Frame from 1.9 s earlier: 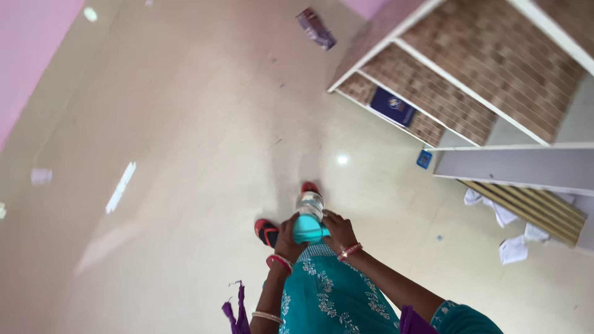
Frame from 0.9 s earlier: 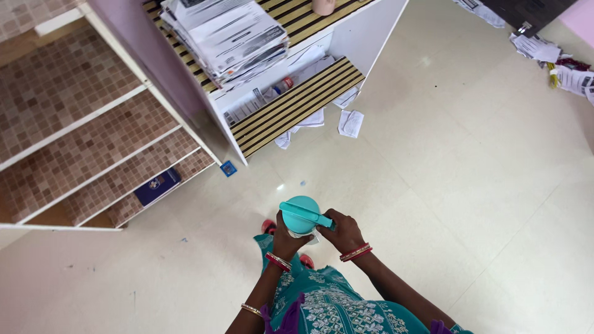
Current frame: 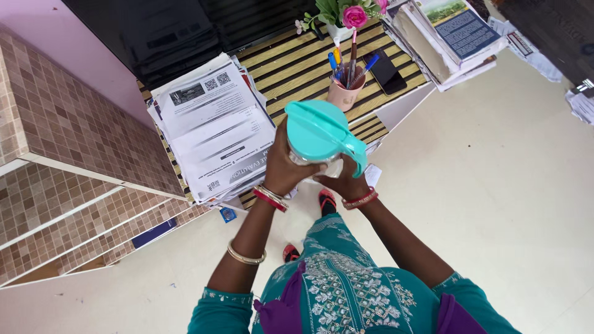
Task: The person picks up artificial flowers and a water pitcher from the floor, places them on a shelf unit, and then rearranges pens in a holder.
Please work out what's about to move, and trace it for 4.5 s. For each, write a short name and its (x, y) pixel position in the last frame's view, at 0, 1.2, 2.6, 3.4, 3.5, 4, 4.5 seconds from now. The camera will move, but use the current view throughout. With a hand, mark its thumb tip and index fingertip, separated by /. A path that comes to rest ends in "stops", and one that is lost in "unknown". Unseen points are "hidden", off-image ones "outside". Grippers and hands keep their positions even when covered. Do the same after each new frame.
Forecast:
clear water pitcher with teal lid: (316, 137) (302, 88) (311, 96) (312, 96) (311, 96) (303, 97) (299, 99)
left hand: (324, 168)/(291, 114) (309, 115)/(276, 77) (312, 127)/(290, 95) (318, 131)/(288, 107) (318, 130)/(286, 108) (311, 129)/(280, 112) (311, 135)/(281, 120)
right hand: (314, 179)/(328, 144) (302, 128)/(311, 107) (311, 134)/(317, 103) (316, 134)/(323, 103) (316, 134)/(322, 102) (315, 132)/(314, 102) (313, 136)/(311, 104)

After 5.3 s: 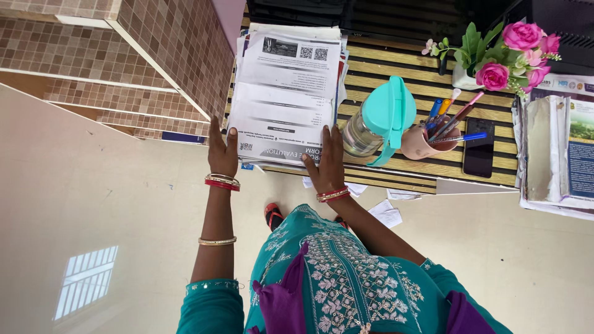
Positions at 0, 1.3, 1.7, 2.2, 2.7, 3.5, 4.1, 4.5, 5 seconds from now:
paper stack topped with a black-and-white form: (286, 97) (283, 90) (281, 86) (280, 93) (278, 98) (279, 98) (284, 99) (284, 102) (284, 94)
left hand: (235, 128)/(214, 115) (242, 84)/(235, 74) (212, 103)/(224, 91) (208, 128)/(221, 109) (245, 168)/(221, 120) (251, 169)/(225, 125) (241, 158)/(224, 126) (223, 148)/(221, 123) (219, 83)/(229, 77)
right hand: (305, 156)/(327, 129) (305, 121)/(333, 101) (308, 131)/(332, 110) (305, 150)/(332, 129) (296, 170)/(328, 134) (282, 167)/(278, 142) (291, 170)/(286, 148) (291, 175)/(299, 144) (307, 116)/(338, 96)

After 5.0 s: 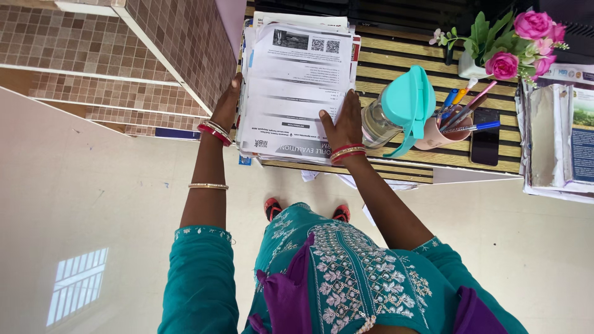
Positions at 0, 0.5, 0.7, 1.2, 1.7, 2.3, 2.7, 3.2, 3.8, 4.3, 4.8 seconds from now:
paper stack topped with a black-and-white form: (297, 91) (286, 88) (288, 90) (284, 88) (291, 86) (294, 89) (291, 90) (292, 89) (295, 92) (277, 93) (256, 89)
left hand: (234, 81)/(239, 75) (239, 50)/(239, 54) (240, 53)/(237, 49) (220, 101)/(232, 92) (216, 126)/(227, 103) (260, 160)/(228, 124) (252, 158)/(224, 127) (250, 158)/(228, 130) (239, 147)/(226, 126) (297, 168)/(299, 158) (416, 168)/(401, 137)
right hand: (322, 113)/(352, 92) (312, 86)/(339, 66) (312, 89)/(340, 71) (314, 114)/(340, 100) (306, 143)/(328, 110) (295, 166)/(299, 132) (292, 168)/(298, 136) (294, 170)/(299, 139) (311, 162)/(326, 133) (349, 185)/(353, 165) (468, 151)/(486, 135)

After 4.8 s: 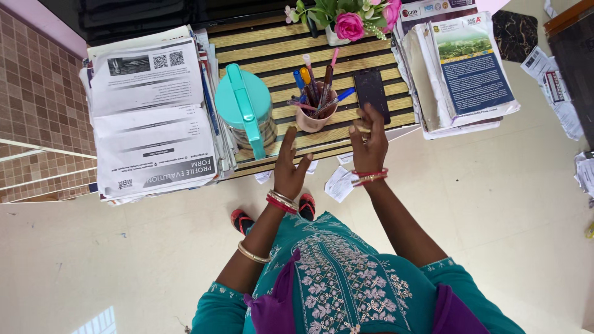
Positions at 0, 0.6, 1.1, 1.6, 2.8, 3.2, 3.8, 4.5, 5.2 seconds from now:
pink pen holder cup: (316, 110) (319, 102) (320, 93) (327, 90) stops
slim pink pen: (330, 71) (330, 71) (338, 52) (347, 44) (351, 40) (348, 35) (363, 16) outside (315, 40)
orange-capped pen: (306, 79) (306, 79) (306, 79) (306, 79) (319, 58) (326, 66) (337, 73) (337, 72) (339, 63)
blue-capped pen: (300, 82) (300, 82) (300, 82) (300, 82) (312, 58) (319, 65) (331, 69) (331, 63) (325, 48)
pink brush with white tip: (308, 67) (308, 67) (308, 67) (308, 67) (308, 67) (308, 67) (308, 67) (308, 67) (335, 30)
left hand: (312, 155)/(291, 128) (313, 115)/(288, 92) (319, 116)/(312, 102) (319, 117)/(314, 105) (322, 82)/(300, 67) (314, 82)/(312, 70) (327, 92)/(322, 80) (325, 93)/(319, 80) (323, 82)/(300, 54)
right hand: (351, 127)/(365, 107) (357, 87)/(355, 86) (338, 70)/(338, 58) (346, 59)/(347, 52) (351, 48)/(349, 36) (349, 47)/(348, 29) (361, 24)/(365, 10) (357, 14)/outside (326, 39)/(323, 25)

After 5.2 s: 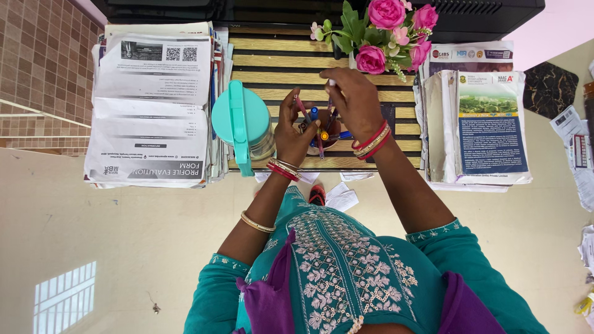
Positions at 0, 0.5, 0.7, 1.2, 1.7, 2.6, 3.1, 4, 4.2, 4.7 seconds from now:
slim pink pen: (302, 108) (307, 114) (334, 110) stops
blue-capped pen: (314, 113) (324, 110) (324, 110) (324, 110) (324, 110) (324, 110) (324, 110) (331, 136) (332, 141) (316, 138)
pink brush with white tip: (330, 91) (325, 94) (305, 97) (305, 97) (305, 97) (305, 97) (359, 147) hidden hidden hidden
left hand: (319, 124)/(299, 91) (315, 127)/(303, 107) (303, 138)/(294, 119) (307, 156)/(297, 128) (309, 156)/(295, 131) (327, 158)/(295, 118) (321, 158)/(299, 117) (307, 151)/(305, 136) stops
right hand: (326, 87)/(324, 73) (330, 93)/(327, 69) (363, 91)/(361, 78) (352, 153)/(344, 145) (349, 158)/(342, 146) (333, 163)/(332, 141) (333, 163)/(329, 142) (329, 158)/(324, 146) (336, 145)/(334, 133) (316, 119)/(319, 110)

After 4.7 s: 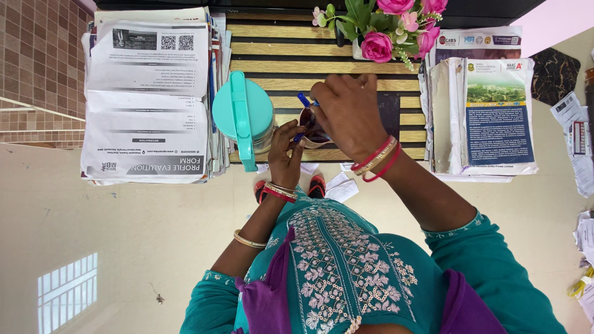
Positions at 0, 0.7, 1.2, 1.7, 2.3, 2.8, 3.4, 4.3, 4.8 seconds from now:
slim pink pen: (330, 98) (330, 98) (330, 98) (324, 105) (320, 112) (324, 99) hidden hidden hidden
orange-capped pen: (332, 123) (336, 129) (341, 92) (320, 101) (302, 108) (299, 115) (299, 120) (311, 104) (310, 108)
blue-capped pen: (311, 127) (294, 124) (294, 124) (294, 124) (294, 124) (293, 127) (295, 130) stops
left hand: (303, 139)/(302, 127) (305, 140)/(291, 124) (305, 139)/(293, 123) (304, 138)/(288, 116) (308, 137)/(287, 112) (305, 132)/(291, 111) (304, 132)/(294, 110) (301, 138)/(293, 120) (302, 134)/(297, 117)
right hand: (313, 108)/(315, 98) (342, 135)/(337, 121) (342, 94)/(341, 79) (308, 106)/(298, 90) (333, 105)/(329, 86) (339, 76)/(338, 70) (314, 98)/(306, 89) (312, 105)/(316, 93) (301, 112)/(294, 95)

